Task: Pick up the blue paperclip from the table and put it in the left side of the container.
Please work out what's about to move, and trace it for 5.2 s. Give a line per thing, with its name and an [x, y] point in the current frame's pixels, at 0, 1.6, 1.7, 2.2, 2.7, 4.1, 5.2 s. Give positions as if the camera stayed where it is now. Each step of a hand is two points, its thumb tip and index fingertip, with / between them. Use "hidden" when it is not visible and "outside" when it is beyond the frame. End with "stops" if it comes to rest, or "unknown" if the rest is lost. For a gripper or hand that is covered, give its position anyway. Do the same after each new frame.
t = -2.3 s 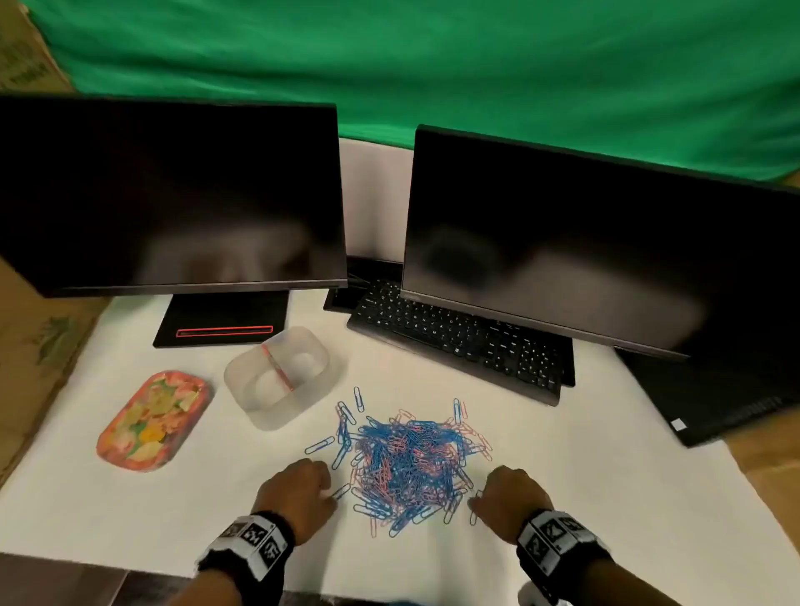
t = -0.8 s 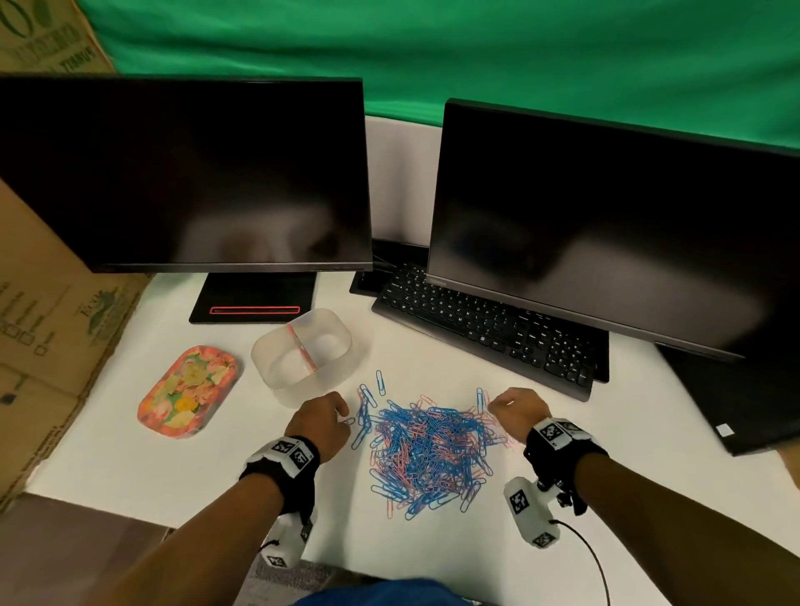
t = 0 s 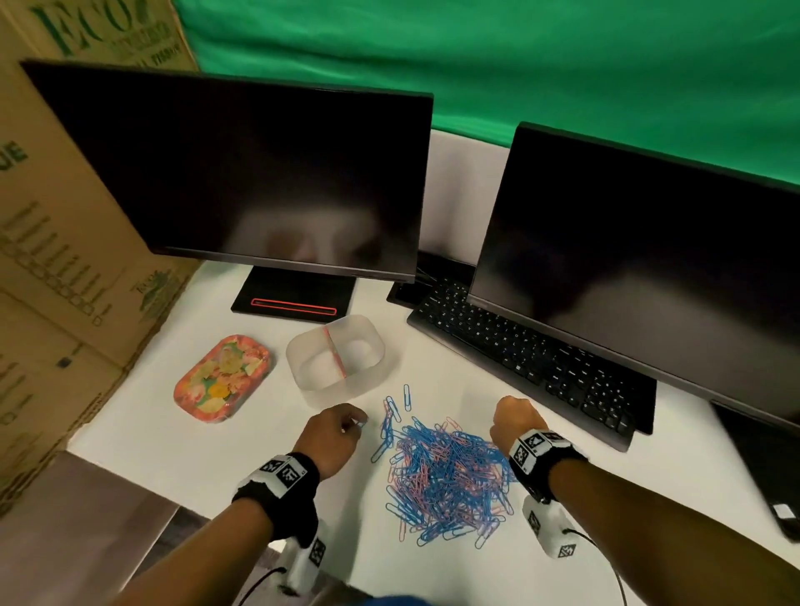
small bunch of blue paperclips: [355, 422] [420, 399] [426, 396] [312, 372] [318, 367] stops
few blue paperclips: hidden [486, 417] [485, 414] [365, 362] hidden hidden hidden
left hand: [354, 425]/[367, 423] [409, 402]/[405, 396] [418, 397]/[414, 395] [318, 363]/[327, 352] [306, 354]/[311, 352] [356, 437]/[369, 431] [371, 426]/[376, 423]
right hand: [503, 427]/[503, 423] [502, 416]/[487, 408] [498, 417]/[486, 409] [367, 359]/[366, 366] [328, 340]/[328, 340] [432, 418]/[427, 412] [435, 386]/[435, 386]

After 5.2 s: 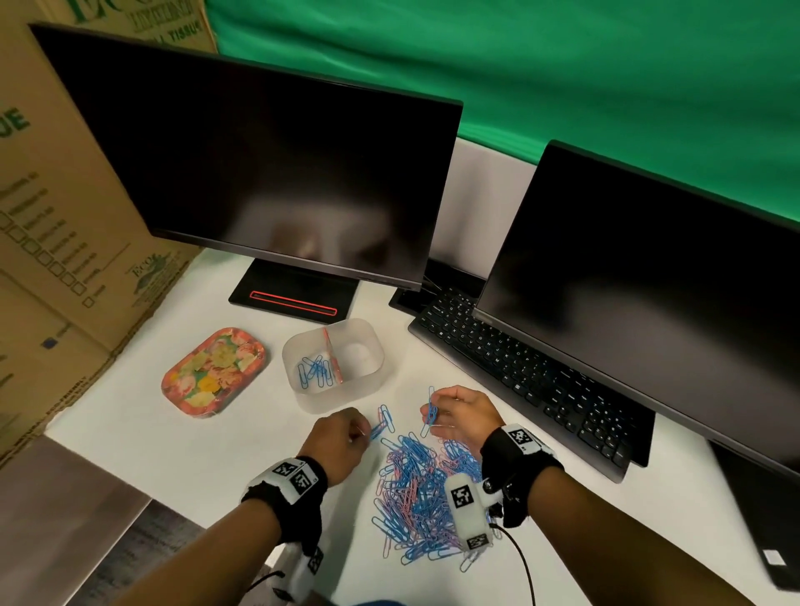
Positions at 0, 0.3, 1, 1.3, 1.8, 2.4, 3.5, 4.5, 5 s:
few blue paperclips: [431, 411] [389, 382] hidden hidden hidden hidden hidden hidden hidden
few blue paperclips: [374, 431] [336, 415] [326, 378] hidden hidden hidden hidden hidden hidden
left hand: [364, 436]/[369, 433] [342, 399]/[357, 392] [317, 359]/[328, 351] [366, 427]/[368, 426] [366, 422]/[354, 426] [361, 436]/[373, 416] [374, 443]/[388, 433] [301, 332]/[305, 338] [342, 360]/[349, 358]
right hand: [433, 400]/[433, 400] [390, 365]/[391, 362] [388, 344]/[377, 343] [401, 403]/[397, 401] [407, 415]/[395, 403] [444, 416]/[429, 404] [428, 422]/[429, 418] [333, 369]/[327, 363] [378, 361]/[367, 360]

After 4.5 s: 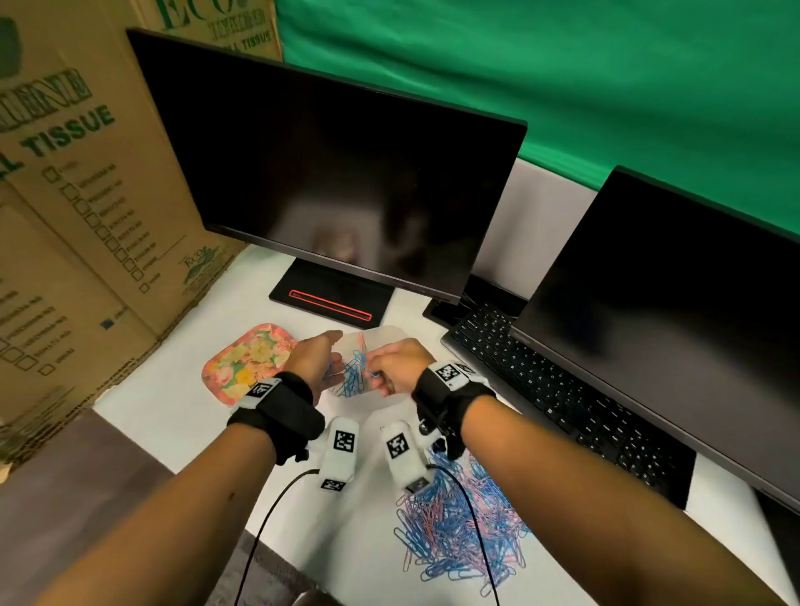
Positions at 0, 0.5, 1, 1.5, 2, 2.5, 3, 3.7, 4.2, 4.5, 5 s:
pile of blue and pink paperclips: [460, 525] [460, 525] [460, 525] [485, 514] [463, 518] stops
tangled bunch of blue paperclips: hidden hidden hidden hidden hidden hidden [441, 473] [412, 413] [342, 356] hidden hidden
left hand: [340, 335]/[344, 341] [379, 367]/[386, 366] [432, 497]/[441, 493] [419, 531]/[435, 520] [420, 501]/[420, 502] [428, 493]/[424, 492] [419, 475]/[432, 481] [394, 399]/[402, 399] [327, 349]/[341, 345] [359, 366]/[366, 366] [396, 493]/[398, 495]
right hand: [369, 374]/[364, 368] [414, 371]/[402, 369] [504, 505]/[493, 498] outside/[471, 543] [473, 526]/[468, 522] [456, 518]/[451, 507] [457, 503]/[452, 489] [449, 469]/[446, 459] [467, 484]/[462, 479] [468, 485]/[461, 479] [487, 491]/[478, 490]

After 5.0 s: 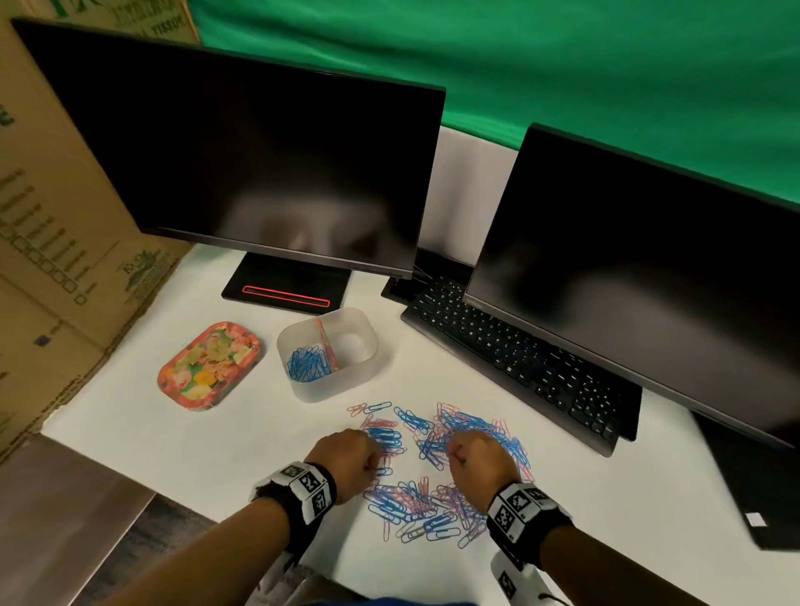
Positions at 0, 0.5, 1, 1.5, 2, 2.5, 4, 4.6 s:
left hand: [369, 466]/[371, 468] [371, 459]/[373, 461] [356, 426]/[362, 419] [372, 407]/[374, 409] [366, 417]/[368, 406] [377, 405]/[386, 401] [363, 376]/[369, 377] [367, 430]/[371, 426]
right hand: [455, 451]/[447, 451] [439, 455]/[437, 461] [446, 450]/[433, 435] [438, 422]/[437, 423] [410, 415]/[414, 412] [420, 409]/[420, 413] [412, 384]/[395, 388] [415, 429]/[409, 429]

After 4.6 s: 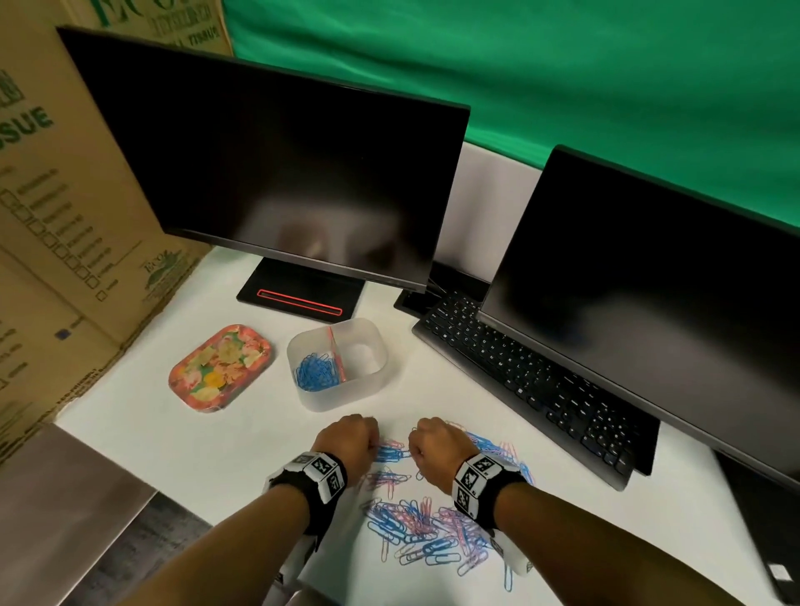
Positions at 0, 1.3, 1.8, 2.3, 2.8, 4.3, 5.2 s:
few blue paperclips: hidden [389, 449] [390, 448] [380, 411] hidden hidden hidden
left hand: [372, 444]/[376, 439] [370, 427]/[372, 429] [374, 455]/[376, 452] [363, 414]/[369, 418] [297, 358]/[310, 357] [385, 499]/[388, 500] [354, 463]/[365, 459]
right hand: [420, 447]/[414, 446] [447, 424]/[442, 422] [441, 432]/[432, 418] [415, 397]/[409, 398] [328, 356]/[330, 360] [444, 576]/[444, 577] [457, 605]/[442, 589]

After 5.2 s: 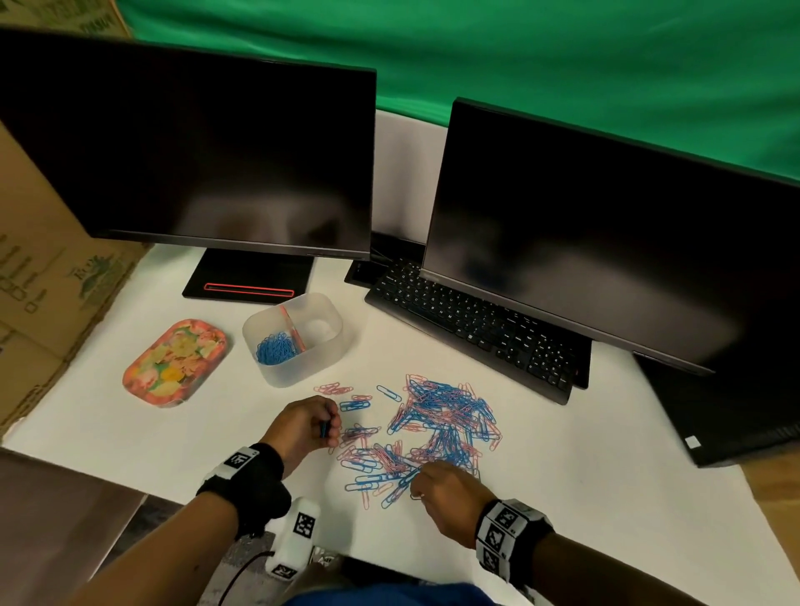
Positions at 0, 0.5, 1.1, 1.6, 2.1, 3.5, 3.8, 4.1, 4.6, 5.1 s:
pile of blue and pink paperclips: [428, 435] [428, 435] [428, 435] [428, 435] [428, 435] [428, 435] [428, 435] [428, 435] [428, 429] [427, 416]
few blue paperclips: [325, 429] hidden hidden [337, 455] [335, 444] hidden hidden hidden hidden hidden
left hand: [324, 421]/[334, 415] [361, 480]/[362, 473] [339, 471]/[342, 477] [344, 454]/[355, 451] [344, 448]/[353, 449] [258, 326]/[263, 326] [272, 339]/[286, 330] [321, 384]/[332, 382] [362, 469]/[386, 434] [409, 452]/[430, 404]
right hand: [437, 527]/[422, 515] [436, 524]/[429, 515] [425, 466]/[411, 460] [425, 518]/[418, 500] [418, 440]/[415, 446] [280, 322]/[275, 308] [304, 334]/[287, 321] [382, 372]/[363, 369] [472, 484]/[471, 438] [415, 471]/[415, 427]

